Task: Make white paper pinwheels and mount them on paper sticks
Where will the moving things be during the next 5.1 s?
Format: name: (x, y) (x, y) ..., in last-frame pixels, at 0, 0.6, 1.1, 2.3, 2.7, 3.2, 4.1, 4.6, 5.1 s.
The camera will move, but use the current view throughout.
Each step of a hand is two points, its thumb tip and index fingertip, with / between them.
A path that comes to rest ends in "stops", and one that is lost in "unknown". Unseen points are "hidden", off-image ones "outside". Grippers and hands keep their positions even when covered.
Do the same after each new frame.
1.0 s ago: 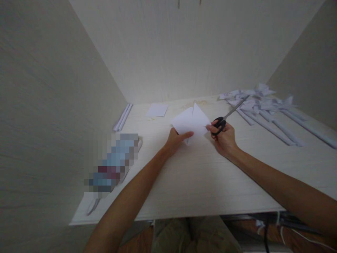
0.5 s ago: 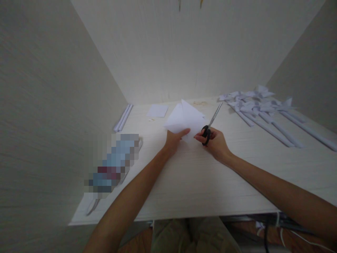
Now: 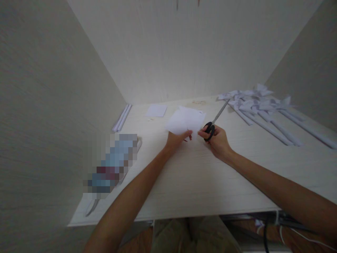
white paper square with diagonal slits: (185, 121) (184, 120) (185, 121) (165, 119) stops
black-handled scissors: (214, 123) (206, 128) (207, 127) (195, 134) (194, 139) stops
left hand: (192, 130)/(190, 135) (190, 129)/(188, 131) (192, 130)/(188, 131) (172, 120)/(173, 123) (171, 120)/(172, 123) (172, 121)/(174, 124) stops
right hand: (197, 132)/(203, 132) (191, 142)/(198, 138) (192, 139)/(200, 137) (192, 142)/(196, 146) (191, 146)/(198, 151) (191, 146)/(198, 151) stops

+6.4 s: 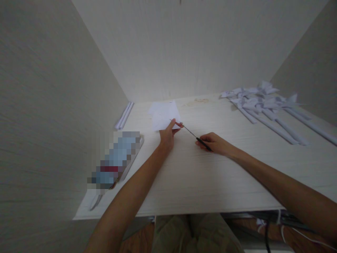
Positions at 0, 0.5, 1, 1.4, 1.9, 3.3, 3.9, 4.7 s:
white paper square with diagonal slits: (166, 116) (166, 116) (166, 116) (166, 116) (166, 116) (165, 116) (184, 117) (189, 121)
black-handled scissors: (196, 138) (196, 138) (196, 137) (197, 137) (197, 137) (196, 139) (210, 122) (208, 124)
left hand: (176, 119)/(176, 120) (176, 119)/(176, 121) (176, 119)/(177, 122) (176, 119)/(176, 122) (176, 119)/(177, 122) (174, 118)/(174, 119) (191, 126)/(190, 127) (183, 121)/(182, 124)
right hand: (194, 143)/(204, 148) (194, 144)/(204, 148) (193, 144)/(204, 148) (194, 144)/(204, 148) (193, 143)/(204, 148) (194, 145)/(204, 149) (198, 132)/(201, 133) (196, 137)/(203, 133)

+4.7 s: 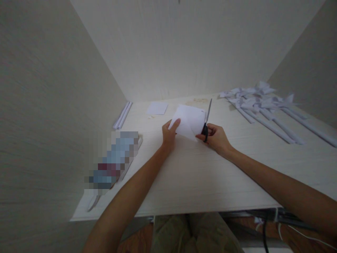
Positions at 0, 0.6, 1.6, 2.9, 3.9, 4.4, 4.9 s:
black-handled scissors: (206, 124) (224, 115) (214, 120) (204, 127) (206, 125) stops
left hand: (181, 120)/(181, 124) (188, 126)/(186, 125) (191, 126)/(186, 124) (191, 126)/(187, 123) (190, 125)/(187, 122) (191, 126)/(188, 124) (192, 127)/(189, 124)
right hand: (195, 137)/(201, 133) (208, 123)/(213, 122) (199, 129)/(206, 129) (191, 142)/(199, 136) (191, 139)/(199, 135) (192, 137)/(200, 135) (193, 136)/(201, 134)

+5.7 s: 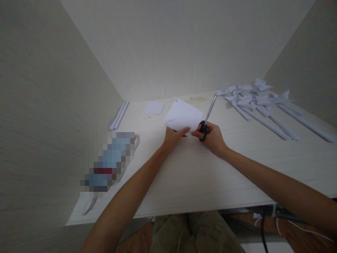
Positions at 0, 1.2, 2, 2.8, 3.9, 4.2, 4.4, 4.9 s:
white paper square with diagonal slits: (184, 117) (163, 115) (164, 115) (163, 114) (179, 117) (186, 120) (189, 120) (187, 124)
black-handled scissors: (206, 122) (189, 137) (190, 136) (190, 136) (198, 127) (212, 118) stops
left hand: (190, 127)/(186, 124) (170, 117)/(168, 117) (170, 117)/(169, 117) (170, 117)/(169, 116) (186, 126)/(186, 128) (190, 129)/(189, 129) (190, 130)/(190, 132) (190, 132)/(190, 135)
right hand: (191, 132)/(198, 132) (186, 144)/(198, 148) (187, 143)/(198, 148) (187, 142)/(198, 148) (192, 132)/(198, 139) (197, 127)/(203, 129) (199, 126)/(205, 127) (199, 126)/(205, 127)

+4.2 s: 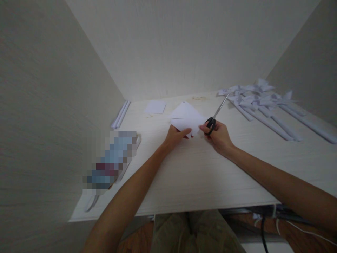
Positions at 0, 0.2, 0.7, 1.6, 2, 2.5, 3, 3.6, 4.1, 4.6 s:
left hand: (192, 129)/(191, 128) (192, 129)/(192, 132) (192, 131)/(192, 134) (190, 132)/(190, 137) (192, 131)/(190, 130) (193, 131)/(192, 134) (191, 132)/(191, 137) (192, 131)/(190, 135) (192, 131)/(191, 132) (184, 123)/(182, 121)

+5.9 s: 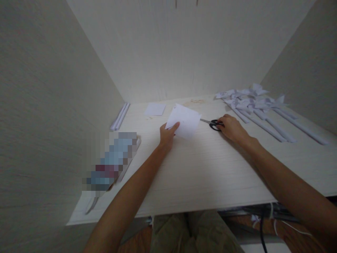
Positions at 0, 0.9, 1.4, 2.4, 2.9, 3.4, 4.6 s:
white paper square with diagonal slits: (183, 121) (187, 121) (186, 120) (183, 118) (184, 118) (183, 119) (191, 117)
left hand: (181, 123)/(177, 123) (194, 132)/(190, 128) (194, 131)/(190, 132) (190, 128)/(186, 121) (192, 129)/(187, 121) (191, 128)/(187, 120) (185, 126)/(182, 121)
right hand: (217, 124)/(216, 125) (193, 132)/(195, 139) (191, 139)/(190, 142) (189, 142)/(190, 141) (189, 139)/(193, 141) (187, 144)/(190, 141) (202, 123)/(204, 125)

